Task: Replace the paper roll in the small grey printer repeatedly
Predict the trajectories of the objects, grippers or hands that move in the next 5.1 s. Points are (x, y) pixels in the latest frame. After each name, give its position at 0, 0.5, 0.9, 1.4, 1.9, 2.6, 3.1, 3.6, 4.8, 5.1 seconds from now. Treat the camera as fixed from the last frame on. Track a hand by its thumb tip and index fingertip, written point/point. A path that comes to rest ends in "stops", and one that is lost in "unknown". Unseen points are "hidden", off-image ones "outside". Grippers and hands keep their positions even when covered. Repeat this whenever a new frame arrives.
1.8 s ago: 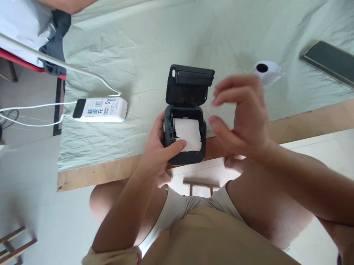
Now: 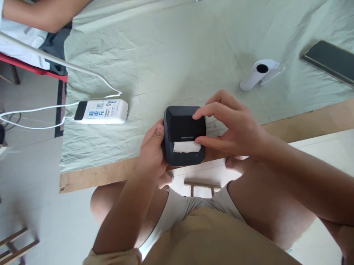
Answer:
white paper roll with narrow core: hidden (190, 124) (187, 128) (251, 67) (218, 98) stops
thin paper roll with wide black core: (256, 76) (256, 76) (256, 76) (256, 76) (256, 76) (281, 54) (188, 122) (188, 129) hidden hidden
left hand: (173, 118)/(173, 128) (170, 115)/(175, 126) (168, 117)/(172, 130) (168, 119)/(174, 128) (167, 119)/(175, 128) (165, 116)/(178, 124) (178, 120)/(181, 124) (177, 123)/(181, 125) (191, 139)/(178, 121) (188, 129)/(178, 122)
right hand: (195, 137)/(192, 121) (221, 101)/(205, 105) (193, 127)/(195, 130) (232, 93)/(230, 63) (216, 103)/(218, 81) (257, 75)/(272, 40) (200, 123)/(194, 128) (187, 140)/(191, 147) (194, 133)/(218, 128) (190, 131)/(216, 124)

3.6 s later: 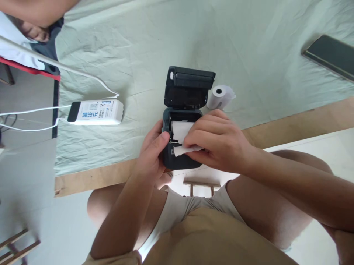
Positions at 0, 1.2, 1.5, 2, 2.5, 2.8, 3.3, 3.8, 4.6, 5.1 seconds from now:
white paper roll with narrow core: (217, 96) (217, 96) (217, 96) (217, 96) (217, 96) (217, 96) (217, 96) (217, 96) (218, 98) (194, 123)
thin paper roll with wide black core: (185, 130) hidden hidden hidden hidden (185, 123) (188, 128) (267, 71) (253, 82) (253, 82)
left hand: (172, 125)/(178, 126) (188, 142)/(175, 122) (185, 131)/(175, 122) (176, 122)/(174, 119) (162, 118)/(168, 132) (158, 117)/(169, 124) (167, 119)/(177, 126) (167, 118)/(176, 123) stops
right hand: (184, 142)/(188, 149) (191, 134)/(216, 129) (187, 132)/(214, 125) (192, 129)/(213, 126) (194, 138)/(219, 130) (203, 109)/(207, 115) (194, 130)/(188, 116) (240, 82)/(255, 76) (212, 104)/(210, 86) (193, 126)/(183, 121)

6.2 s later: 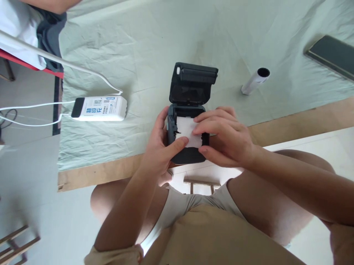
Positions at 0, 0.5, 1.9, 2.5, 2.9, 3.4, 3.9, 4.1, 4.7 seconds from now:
left hand: (189, 133)/(170, 108) (197, 144)/(169, 107) (187, 129)/(176, 113) (187, 129)/(172, 113) (166, 112)/(174, 106) (163, 109)/(174, 125) (165, 110)/(171, 123) (163, 109)/(170, 121) (168, 112)/(179, 121)
right hand: (198, 145)/(197, 134) (210, 127)/(203, 97) (194, 136)/(188, 105) (194, 136)/(186, 107) (195, 136)/(187, 106) (193, 142)/(187, 105) (196, 131)/(200, 102) (216, 97)/(230, 97) (206, 127)/(189, 110)

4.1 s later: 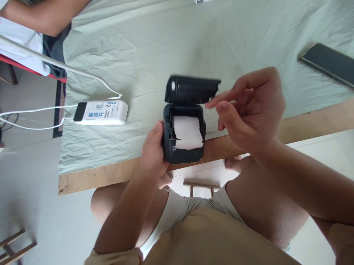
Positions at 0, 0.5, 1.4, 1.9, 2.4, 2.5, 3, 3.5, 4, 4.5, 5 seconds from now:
white paper roll with narrow core: (186, 126) (192, 131) (217, 105) stops
thin paper roll with wide black core: (253, 86) (253, 86) (253, 86) (257, 80) (188, 121) (187, 123) (187, 127) hidden hidden hidden hidden
left hand: (162, 114)/(169, 125) (167, 117)/(178, 125) (166, 116)/(178, 125) (169, 116)/(179, 126) (177, 120)/(180, 127) (177, 121)/(178, 128) (191, 137)/(177, 120) (194, 141)/(175, 123) (182, 130)/(179, 126) (181, 130)/(178, 127) (179, 126)/(177, 124)
right hand: (212, 104)/(225, 104) (203, 132)/(187, 115) (241, 93)/(244, 67) (245, 95)/(256, 59) (199, 116)/(194, 126) (200, 118)/(194, 129) (198, 138)/(193, 136) (201, 125)/(225, 130) (190, 133)/(219, 139) (189, 134)/(217, 141) (190, 134)/(215, 139)

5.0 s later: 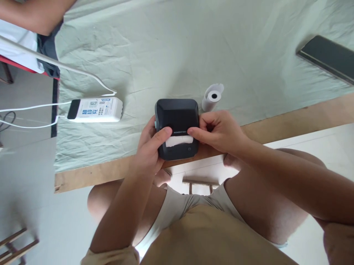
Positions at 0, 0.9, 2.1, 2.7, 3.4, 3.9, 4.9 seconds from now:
white paper roll with narrow core: (211, 100) (211, 100) (211, 100) (211, 100) (213, 100) (209, 104) (182, 127)
thin paper roll with wide black core: hidden (182, 122) (252, 80) (248, 82) stops
left hand: (172, 122)/(171, 121) (158, 111)/(167, 120) (165, 113)/(175, 122) (163, 113)/(174, 119) (159, 110)/(175, 121) (166, 119)/(174, 125) (186, 137)/(170, 117)
right hand: (185, 130)/(210, 135) (198, 105)/(217, 109) (231, 91)/(244, 82) (208, 109)/(200, 87) (211, 108)/(204, 95) (209, 114)/(213, 102) (196, 121)/(194, 108)

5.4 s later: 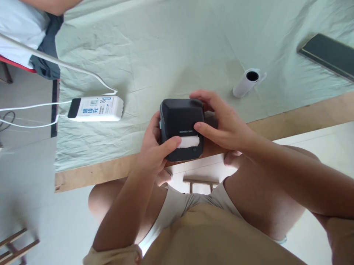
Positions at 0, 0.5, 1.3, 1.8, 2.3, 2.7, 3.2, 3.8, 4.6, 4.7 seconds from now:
white paper roll with narrow core: hidden hidden hidden (186, 121) (209, 112) (222, 100) (215, 101) (215, 101) hidden hidden
thin paper roll with wide black core: (246, 83) (246, 83) (246, 83) (246, 83) (246, 83) (246, 83) (246, 83) (248, 84) (185, 114) (185, 115)
left hand: (186, 132)/(172, 115) (180, 123)/(174, 118) (164, 111)/(172, 119) (167, 113)/(177, 116) (172, 115)/(178, 122) (167, 115)/(175, 121) (168, 114)/(175, 122) (169, 114)/(175, 124) (169, 116)/(174, 119) (170, 116)/(175, 118)
right hand: (194, 126)/(187, 99) (190, 128)/(184, 100) (192, 137)/(192, 113) (194, 107)/(197, 107) (214, 116)/(203, 92) (210, 109)/(212, 99) (232, 91)/(238, 62) (230, 94)/(238, 75) (193, 115)/(187, 119) (195, 116)/(184, 116)

